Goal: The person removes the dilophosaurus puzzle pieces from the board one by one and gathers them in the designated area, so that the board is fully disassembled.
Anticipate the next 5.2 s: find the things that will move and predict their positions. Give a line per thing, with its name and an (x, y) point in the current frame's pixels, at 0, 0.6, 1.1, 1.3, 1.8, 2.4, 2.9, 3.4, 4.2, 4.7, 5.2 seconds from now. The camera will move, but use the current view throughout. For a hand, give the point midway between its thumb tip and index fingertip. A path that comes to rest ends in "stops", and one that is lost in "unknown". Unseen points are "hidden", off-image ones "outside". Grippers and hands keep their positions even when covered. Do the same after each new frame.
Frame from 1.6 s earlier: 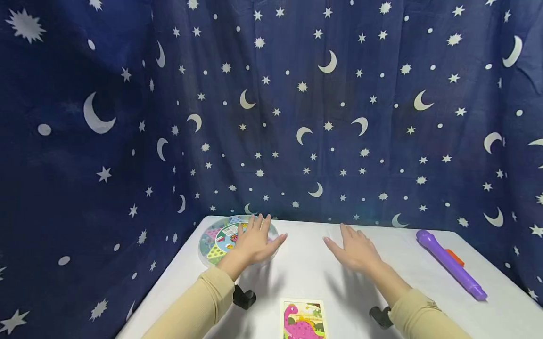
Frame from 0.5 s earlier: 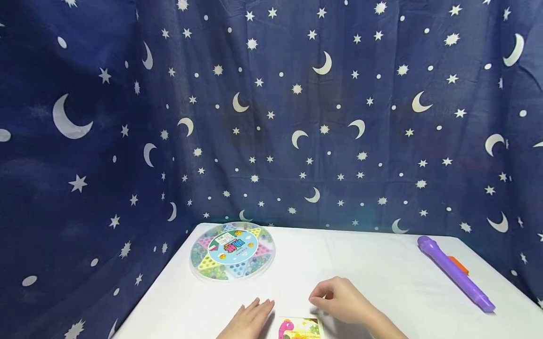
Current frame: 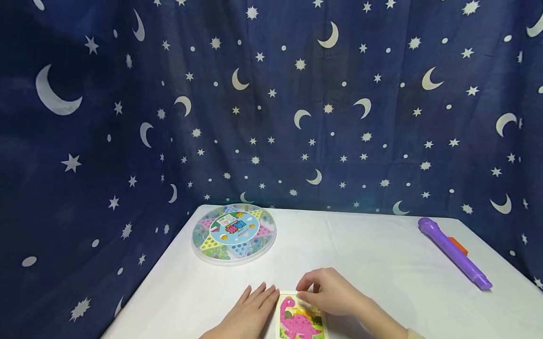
wooden dinosaur puzzle board: (301, 317) (302, 321) (296, 306) (296, 307) (295, 306) (295, 307) (296, 306) (297, 305) (295, 304) stops
pink dinosaur head puzzle piece: (288, 301) (288, 301) (288, 301) (288, 301) (281, 288) (281, 287) (281, 287) (286, 284) (312, 267) (320, 264) (323, 264)
left hand: (283, 320) (287, 317) (284, 308) (288, 319) stops
right hand: (299, 299) (291, 306) (286, 292) (286, 291) (287, 287) (289, 287) (283, 286) (287, 278) (314, 262) (322, 261) (325, 260)

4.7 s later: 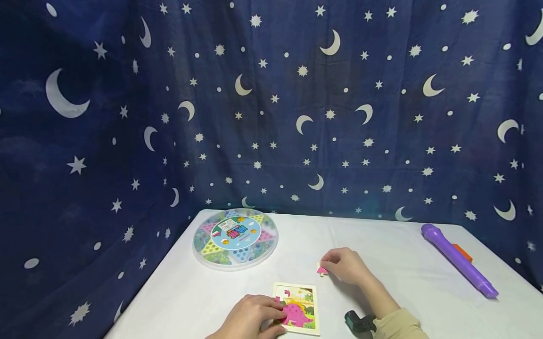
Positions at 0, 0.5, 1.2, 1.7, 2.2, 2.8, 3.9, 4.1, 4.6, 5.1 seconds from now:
right hand: (324, 267) (327, 266) (330, 266) (327, 264) (318, 262) (308, 268) (298, 281) (296, 284) (291, 288) (291, 293)

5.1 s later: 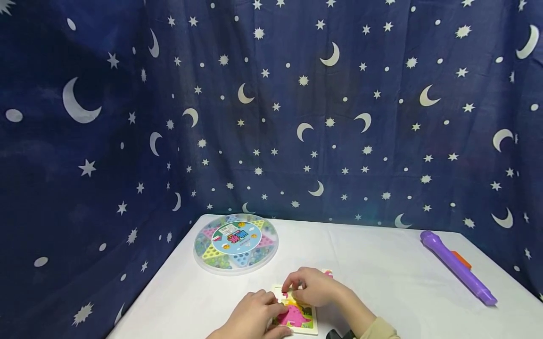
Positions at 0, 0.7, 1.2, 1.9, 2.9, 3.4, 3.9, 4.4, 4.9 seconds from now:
cream puzzle piece with pink patch: (288, 294) (288, 293) (288, 291) (288, 292) (303, 278) (317, 269) (331, 268) (340, 272) (344, 274)
right hand: (291, 298) (291, 296) (290, 295) (293, 295) (306, 279) (321, 272) (334, 268) (344, 272) (347, 272)

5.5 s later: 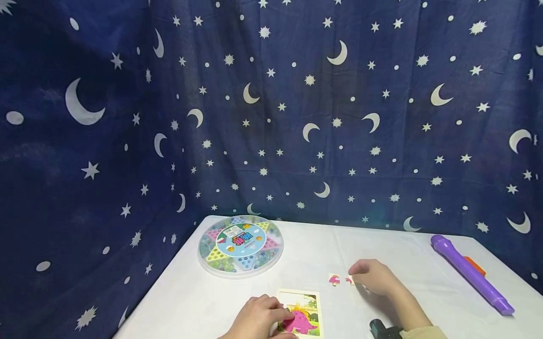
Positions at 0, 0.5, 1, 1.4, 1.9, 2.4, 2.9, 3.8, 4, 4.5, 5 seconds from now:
right hand: (355, 278) (349, 274) (335, 275) (325, 276) (316, 283) (311, 293) (305, 294) stops

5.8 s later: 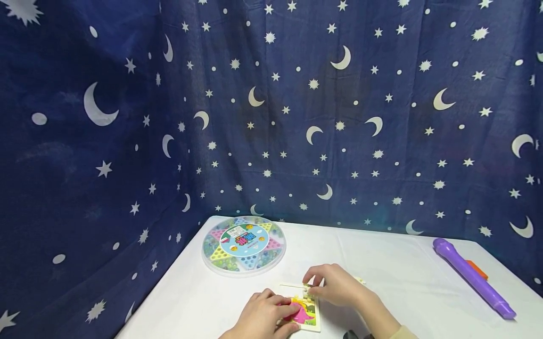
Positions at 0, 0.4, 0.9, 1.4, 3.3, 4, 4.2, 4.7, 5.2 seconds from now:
green and brown foliage puzzle piece: (309, 291) (317, 286) (329, 279) (339, 275) (373, 280) hidden hidden hidden (376, 283)
right hand: (310, 292) (321, 286) (331, 280) (341, 275) (379, 283) (362, 267) (352, 269) (330, 276) (317, 283)

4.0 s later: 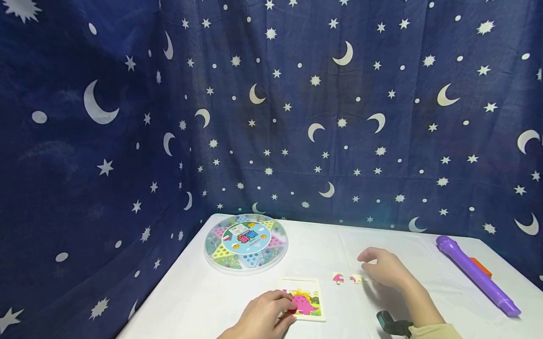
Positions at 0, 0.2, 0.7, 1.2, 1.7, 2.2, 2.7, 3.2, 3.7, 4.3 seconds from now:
right hand: (364, 265) (355, 267) (332, 274) (319, 281) (302, 295) (299, 300) (301, 301) (299, 299) (297, 296) (297, 292)

